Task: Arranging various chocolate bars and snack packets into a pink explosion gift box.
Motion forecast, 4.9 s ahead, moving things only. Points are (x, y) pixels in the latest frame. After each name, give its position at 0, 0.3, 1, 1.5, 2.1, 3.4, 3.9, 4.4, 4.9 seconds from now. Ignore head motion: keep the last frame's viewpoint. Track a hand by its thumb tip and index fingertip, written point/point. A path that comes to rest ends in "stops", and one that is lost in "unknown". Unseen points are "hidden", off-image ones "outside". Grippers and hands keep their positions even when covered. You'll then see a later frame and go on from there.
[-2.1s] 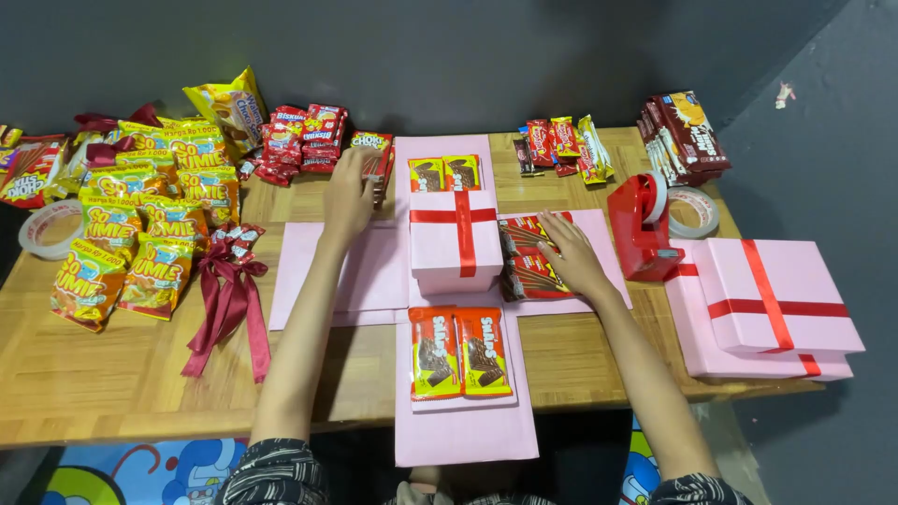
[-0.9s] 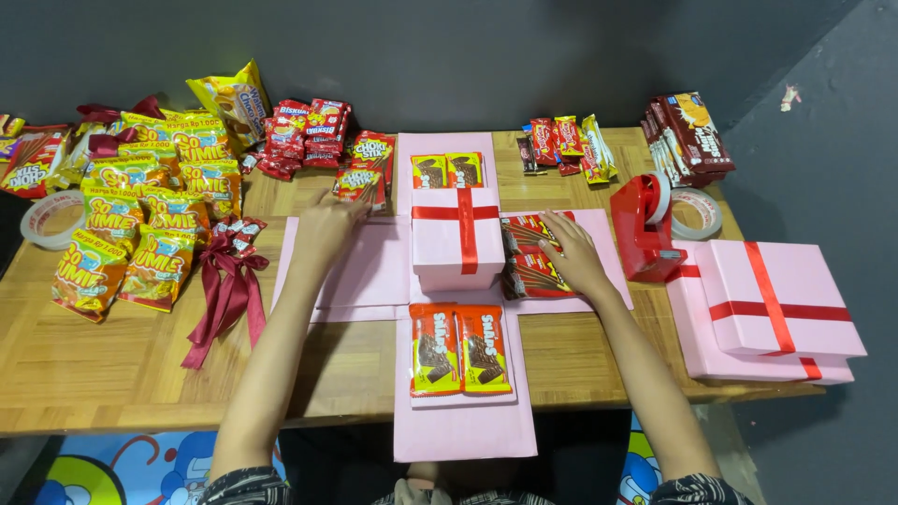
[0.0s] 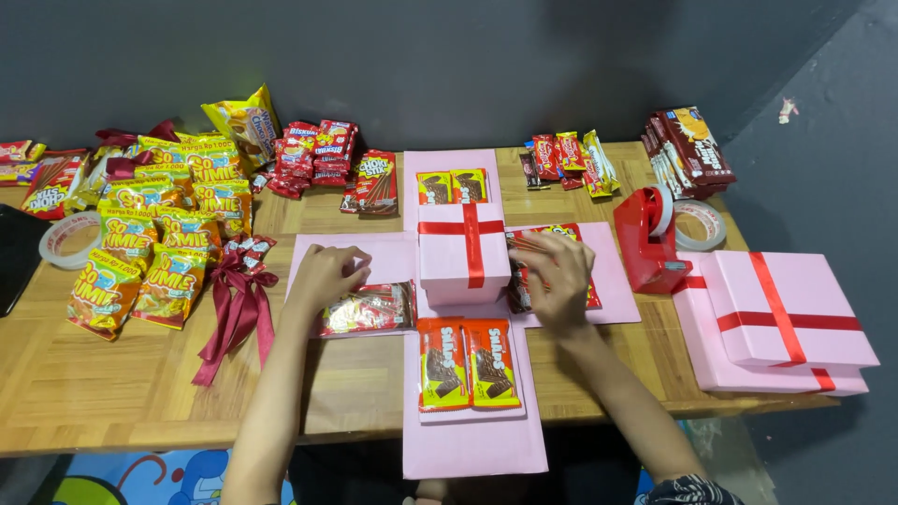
red Choki Choki chocolate stick packet: (368, 309) (362, 308) (364, 292) (365, 297) (365, 298) (379, 292) (370, 295) stops
red Choki Choki chocolate stick packet: (376, 182) (376, 182) (376, 182) (376, 182) (376, 182) (378, 176) (356, 224) (361, 246) (362, 247)
left hand: (365, 273)/(367, 260) (364, 268)/(363, 258) (363, 276)/(362, 269) (367, 281)/(364, 276) (366, 279)/(365, 271) (370, 194)/(372, 192) (362, 244)/(369, 241) (387, 277)/(380, 258) (343, 267)/(358, 252)
right hand: (533, 263)/(512, 259) (392, 345)/(375, 340) (387, 316)/(362, 307) (383, 320)/(363, 308) (381, 318)/(365, 305) stops

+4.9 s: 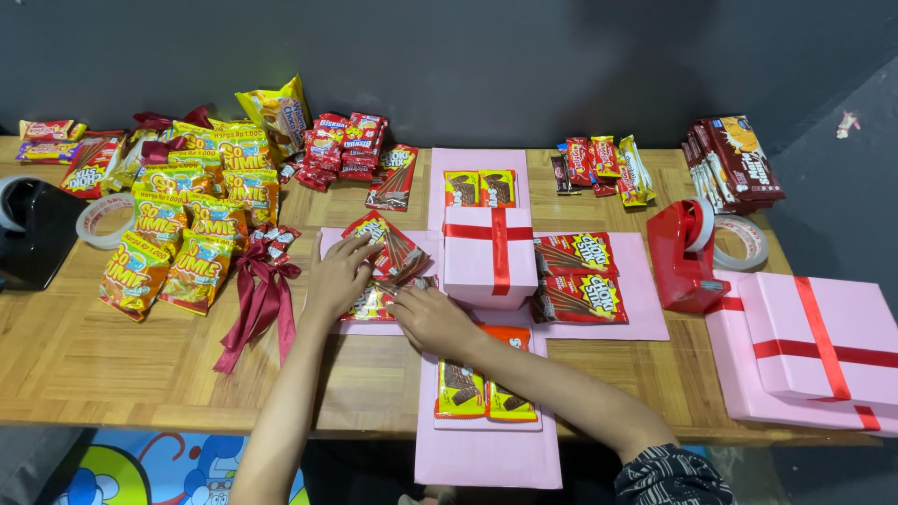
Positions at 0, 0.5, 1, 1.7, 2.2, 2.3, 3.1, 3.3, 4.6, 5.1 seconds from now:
left hand: (366, 266)/(383, 251) (378, 264)/(387, 246) (370, 261)/(375, 248) (364, 262)/(372, 253) (363, 264)/(373, 255) (363, 264)/(372, 255) (345, 259)/(362, 249) (340, 259)/(358, 249) (366, 266)/(369, 251) (364, 260)/(370, 249)

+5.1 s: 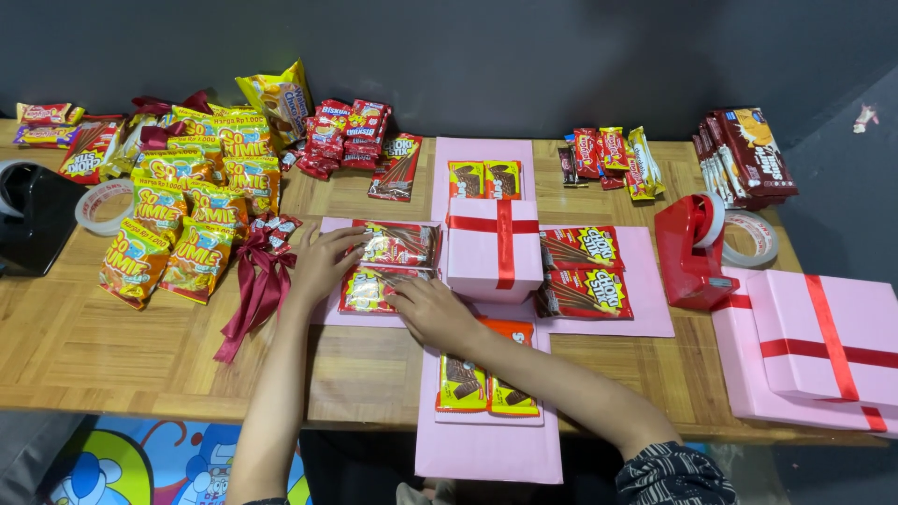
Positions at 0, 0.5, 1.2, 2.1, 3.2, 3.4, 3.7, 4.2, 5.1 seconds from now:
left hand: (365, 250)/(371, 239) (364, 252)/(370, 241) (364, 253)/(370, 240) (364, 254)/(370, 241) (376, 281)/(377, 258) stops
right hand: (400, 312)/(388, 301) (400, 311)/(391, 299) (400, 314)/(391, 301) (400, 311)/(390, 300) (404, 312)/(394, 303) (404, 310)/(393, 303) (405, 309)/(397, 303) (427, 320)/(394, 302) (716, 276)/(724, 272)

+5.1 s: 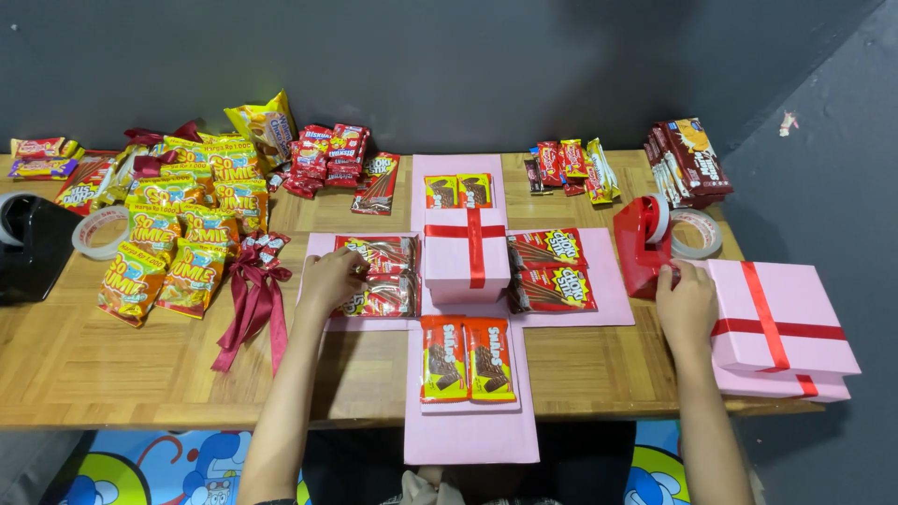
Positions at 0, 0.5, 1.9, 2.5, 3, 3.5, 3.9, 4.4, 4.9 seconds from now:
right hand: (666, 266)/(673, 263) (667, 261)/(669, 262) (672, 299)/(678, 303) (541, 322)/(541, 321) (399, 366)/(391, 370) (362, 269)/(358, 267) (374, 267)/(369, 265) (369, 263)/(365, 255) (369, 272)/(374, 230)

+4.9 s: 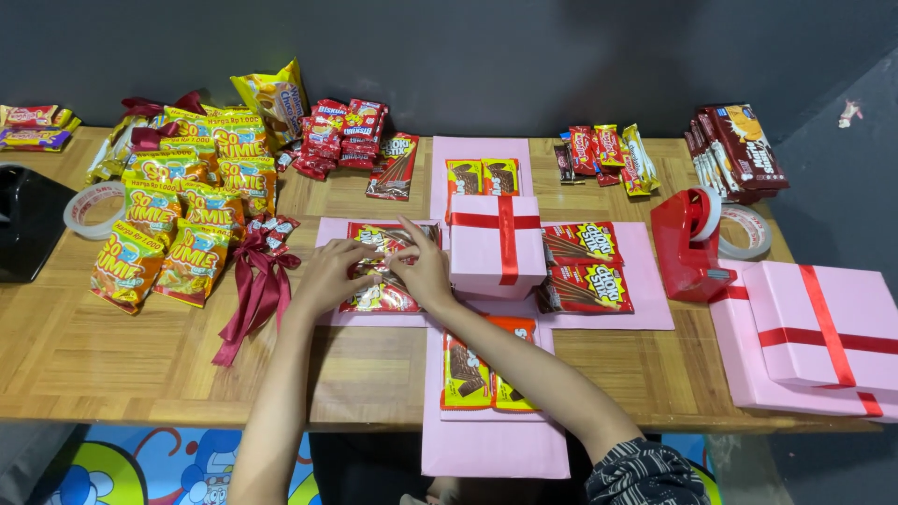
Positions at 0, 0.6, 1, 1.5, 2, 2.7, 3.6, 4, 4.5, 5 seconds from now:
red Choki Choki chocolate stick packet: (391, 244) (392, 246) (391, 246) (392, 247) (392, 246) (394, 244) (395, 242) (398, 232) stops
left hand: (377, 283)/(379, 261) (378, 283)/(379, 262) (378, 283)/(379, 261) (379, 285)/(379, 261) (376, 285)/(380, 261) (378, 279)/(382, 254) (344, 281)/(351, 243) (356, 268)/(371, 254) (353, 257)/(378, 258) (358, 252)/(378, 257)
right hand: (388, 264)/(395, 217) (387, 265)/(389, 234) (387, 272)/(382, 243) (386, 272)/(390, 242) (394, 244)/(393, 266) (394, 258)/(393, 247) (396, 251)/(395, 243) (388, 262)/(393, 235) (392, 265)/(398, 233) (398, 322)/(388, 271)

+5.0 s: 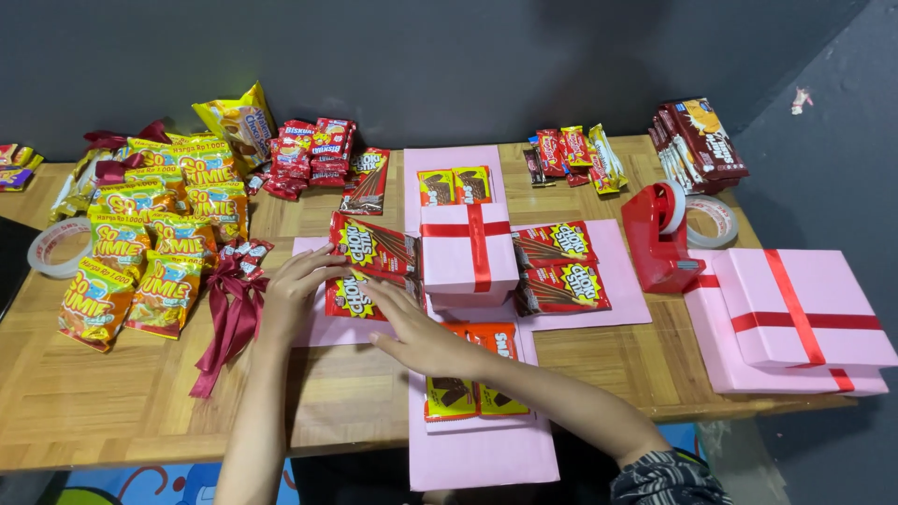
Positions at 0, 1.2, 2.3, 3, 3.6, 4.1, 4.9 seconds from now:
right hand: (372, 339)/(358, 288) (685, 259)/(691, 258) (688, 276)/(692, 275) (548, 310)/(548, 300) (369, 344)/(375, 325) (379, 324)/(361, 267) (361, 337)/(371, 308)

